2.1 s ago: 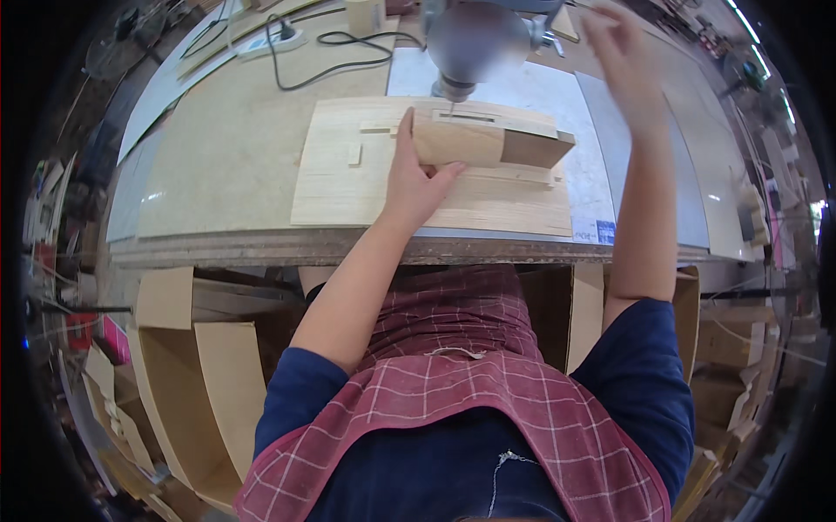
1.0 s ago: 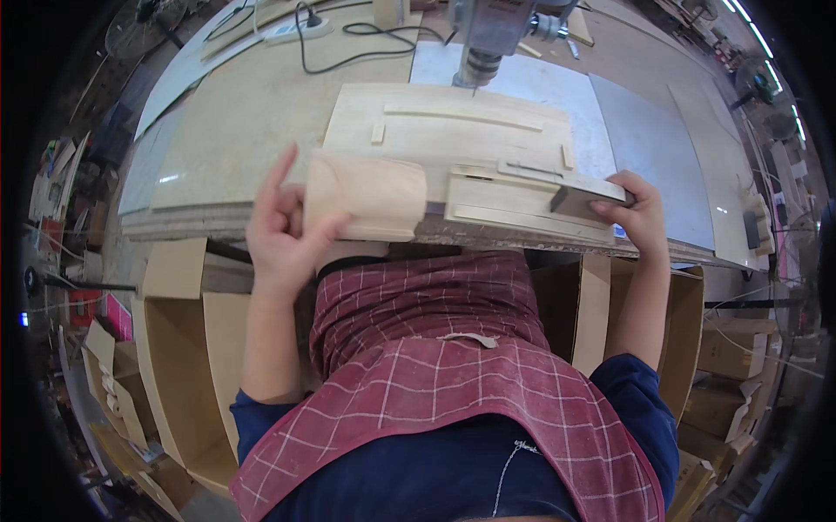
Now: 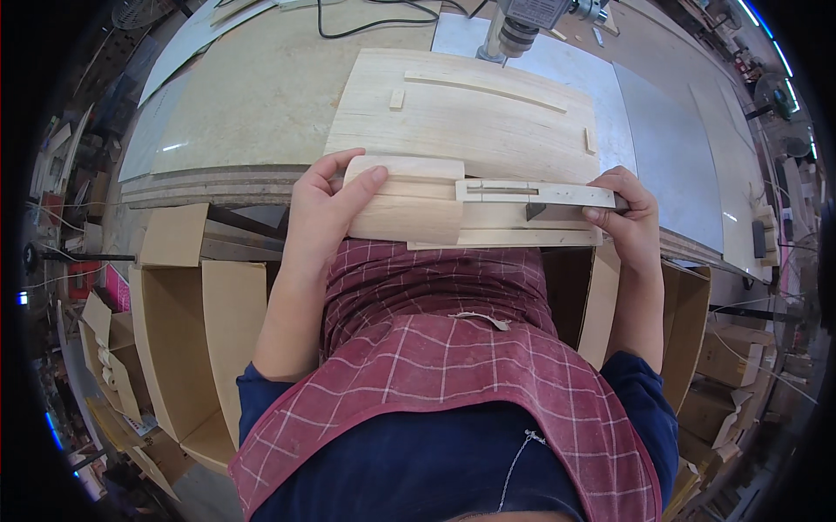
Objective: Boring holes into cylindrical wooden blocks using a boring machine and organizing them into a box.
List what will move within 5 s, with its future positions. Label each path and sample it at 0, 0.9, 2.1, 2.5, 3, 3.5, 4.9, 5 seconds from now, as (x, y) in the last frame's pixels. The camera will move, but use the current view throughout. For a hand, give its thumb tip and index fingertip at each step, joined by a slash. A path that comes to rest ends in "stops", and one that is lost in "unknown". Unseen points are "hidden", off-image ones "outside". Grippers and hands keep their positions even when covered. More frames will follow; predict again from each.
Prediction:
cylindrical wooden block: (406, 200) (490, 108) (473, 94) (470, 94) (479, 94) (480, 91) (507, 98) (513, 99)
slotted wooden drilling jig: (529, 211) (554, 136) (543, 114) (541, 113) (544, 113) (547, 112) (570, 123) (577, 125)
drill press feed lever with red knob: outside outside outside outside (624, 27) (612, 46) (642, 17) (639, 15)
left hand: (378, 167)/(366, 152) (476, 132)/(443, 80) (473, 120)/(433, 66) (469, 119)/(429, 66) (468, 118)/(426, 65) (475, 120)/(434, 65) (493, 129)/(450, 73) (502, 128)/(458, 74)
right hand: (581, 215)/(588, 194) (563, 136)/(573, 118) unknown

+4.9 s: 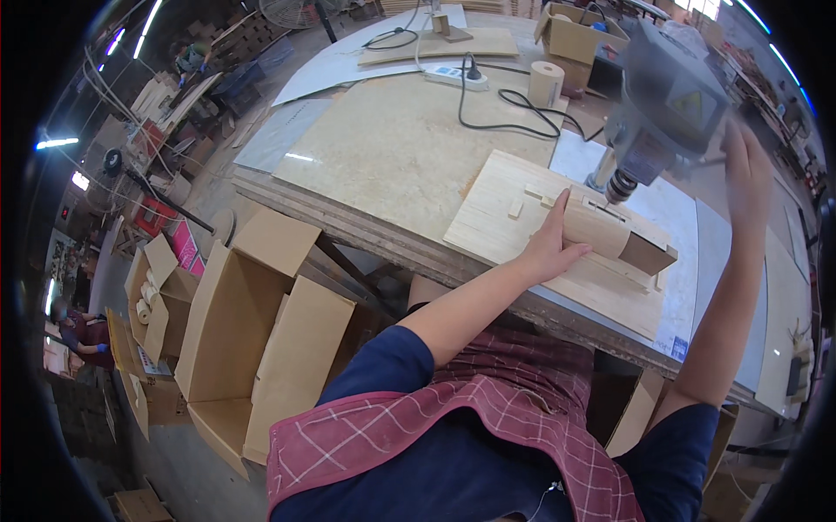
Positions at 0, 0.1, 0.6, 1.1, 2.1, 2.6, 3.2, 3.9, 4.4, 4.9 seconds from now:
cylindrical wooden block: (596, 224) (600, 226) (588, 223) (596, 227) (596, 229) (591, 224) (590, 224) (589, 225) (549, 260) (429, 243)
slotted wooden drilling jig: (641, 254) (646, 257) (637, 251) (641, 254) (638, 251) (626, 246) (640, 253) (634, 251) (604, 291) (579, 302)
drill press feed lever with red knob: (712, 162) (709, 161) (695, 154) (686, 179) (678, 205) (668, 202) (693, 151) (707, 124) stops
left hand: (579, 250)/(554, 192) (586, 250)/(560, 194) (584, 243)/(559, 188) (584, 246)/(559, 190) (584, 250)/(559, 195) (584, 248)/(559, 192) (583, 244)/(559, 190) (571, 247)/(560, 185) (512, 281)/(524, 234) (391, 239)/(400, 229)
right hand: (719, 121)/(715, 125) (719, 107)/(716, 112) (725, 114)/(717, 130) (706, 190)/(699, 199) (670, 238)/(667, 230) (648, 231)/(652, 228) (717, 94)/(715, 102) (636, 247)/(644, 231) (619, 289)/(627, 272) (627, 315)/(633, 300)

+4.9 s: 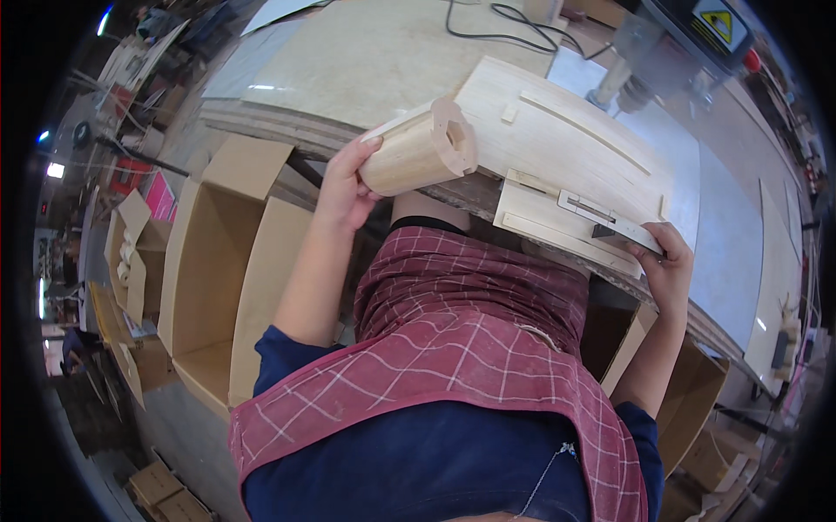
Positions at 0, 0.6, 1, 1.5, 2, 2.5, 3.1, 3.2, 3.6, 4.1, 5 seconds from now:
cylindrical wooden block: (418, 147) (412, 171) (451, 196) (486, 221) (515, 219) (526, 219) (527, 220) (528, 220) (527, 220) (531, 224) (563, 208)
slotted wooden drilling jig: (584, 226) (572, 220) (562, 228) (585, 238) (592, 229) (601, 226) (601, 226) (601, 226) (599, 229) (605, 228) (618, 246)
left hand: (375, 142)/(386, 133) (381, 155)/(372, 129) (419, 166)/(410, 143) (470, 182)/(454, 156) (512, 208)/(468, 160) (516, 197)/(484, 161) (513, 200)/(488, 165) (514, 200)/(488, 166) (515, 200)/(488, 166) (519, 202)/(493, 165) (544, 234)/(526, 150)
right hand: (635, 248)/(643, 232) (624, 242)/(631, 225) (603, 239)/(609, 220) (618, 245)/(623, 229) (599, 222)/(601, 204) (610, 219)/(613, 201) (609, 218)/(614, 202) (609, 219)/(614, 202) (610, 221)/(616, 203) (614, 224)/(623, 205) (621, 250)/(640, 236)

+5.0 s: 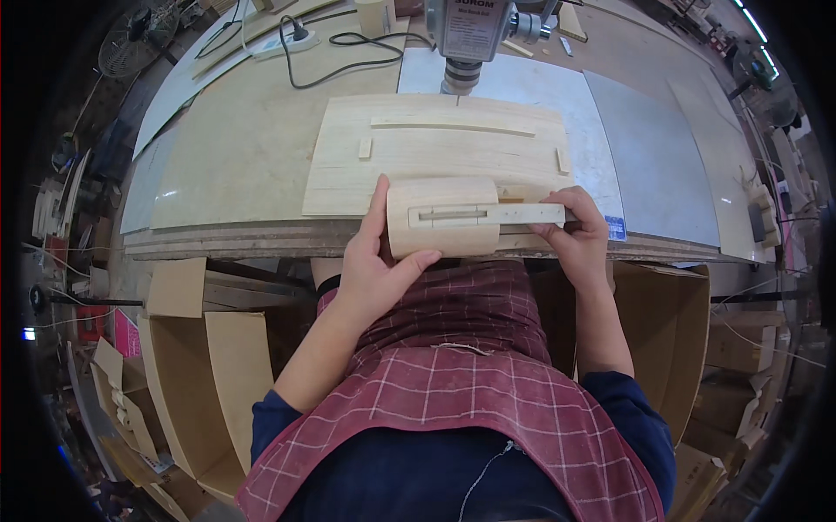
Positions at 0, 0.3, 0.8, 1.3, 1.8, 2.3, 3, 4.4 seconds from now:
cylindrical wooden block: (443, 218) (443, 155) (440, 123) (437, 128) (436, 127) (436, 124) (435, 126) (464, 127)
slotted wooden drilling jig: (522, 224) (514, 167) (508, 139) (508, 140) (508, 139) (509, 138) (510, 137) (533, 141)
drill press feed lever with red knob: (549, 9) (549, 9) (549, 9) (554, 12) (559, 14) (559, 17) (554, 54) hidden
left hand: (434, 253)/(385, 179) (433, 181)/(392, 132) (444, 152)/(394, 102) (445, 157)/(393, 105) (444, 154)/(390, 105) (445, 153)/(391, 104) (445, 154)/(392, 106) (468, 153)/(419, 103)
right hand: (529, 226)/(542, 204) (524, 166)/(535, 150) (515, 135)/(528, 120) (516, 136)/(533, 113) outside outside (565, 75)/(557, 89) outside

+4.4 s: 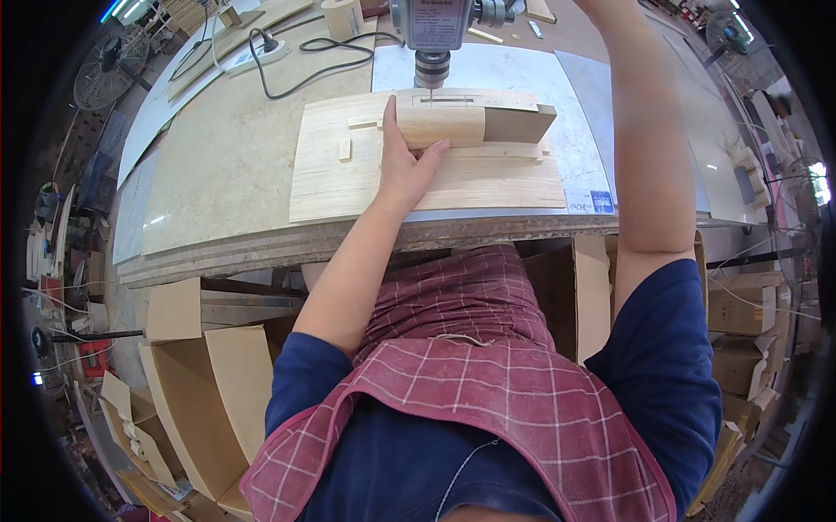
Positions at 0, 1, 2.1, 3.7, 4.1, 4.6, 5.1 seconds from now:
cylindrical wooden block: (440, 120) (446, 121) hidden (286, 230) (261, 272) (275, 263) (218, 328)
slotted wooden drilling jig: (511, 127) (506, 128) hidden (457, 206) (452, 210) (464, 199) (490, 177)
drill press feed lever with red knob: hidden (524, 45) (526, 13) outside outside hidden hidden
right hand: outside (525, 77)/(521, 83) outside (515, 196)/(517, 178) (508, 199)/(509, 179) (516, 189)/(514, 170) (542, 173)/(537, 156)

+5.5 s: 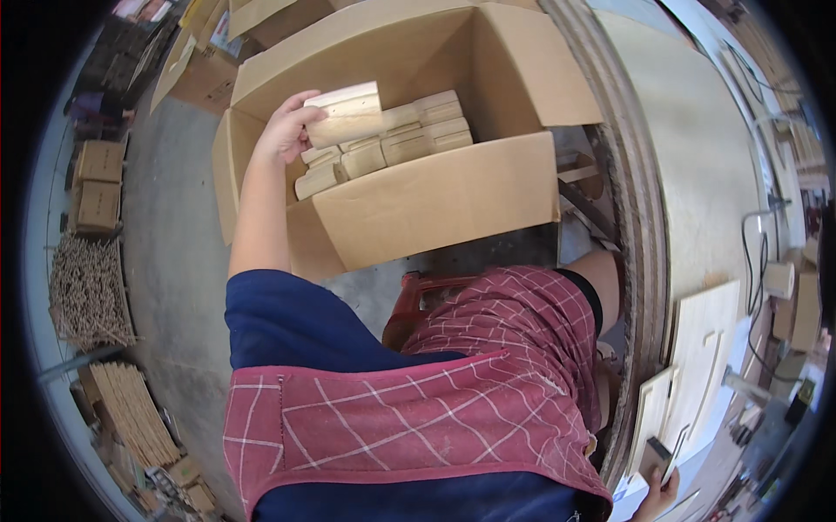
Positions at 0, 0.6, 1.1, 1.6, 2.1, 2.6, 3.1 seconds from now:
cylindrical wooden block: (344, 115) (320, 138) (324, 153) (327, 155) (323, 148) (323, 148) hidden
slotted wooden drilling jig: (657, 437) (665, 448) (663, 455) (668, 460) (662, 464) (658, 458) (642, 436)
cylindrical wooden block: (319, 181) (319, 181) (319, 181) (319, 181) (322, 151) (329, 165) hidden
left hand: (324, 112)/(321, 94) (305, 144)/(303, 127) (309, 168)/(309, 147) (322, 171)/(319, 136) (324, 191)/(319, 150) (332, 154)/(319, 153) (410, 68)/(414, 49)
right hand: (658, 469)/(666, 466) (662, 479)/(673, 472) (661, 482)/(670, 477) (662, 489)/(671, 485) (661, 491)/(669, 487) (656, 493)/(663, 490) (641, 479)/(655, 472)

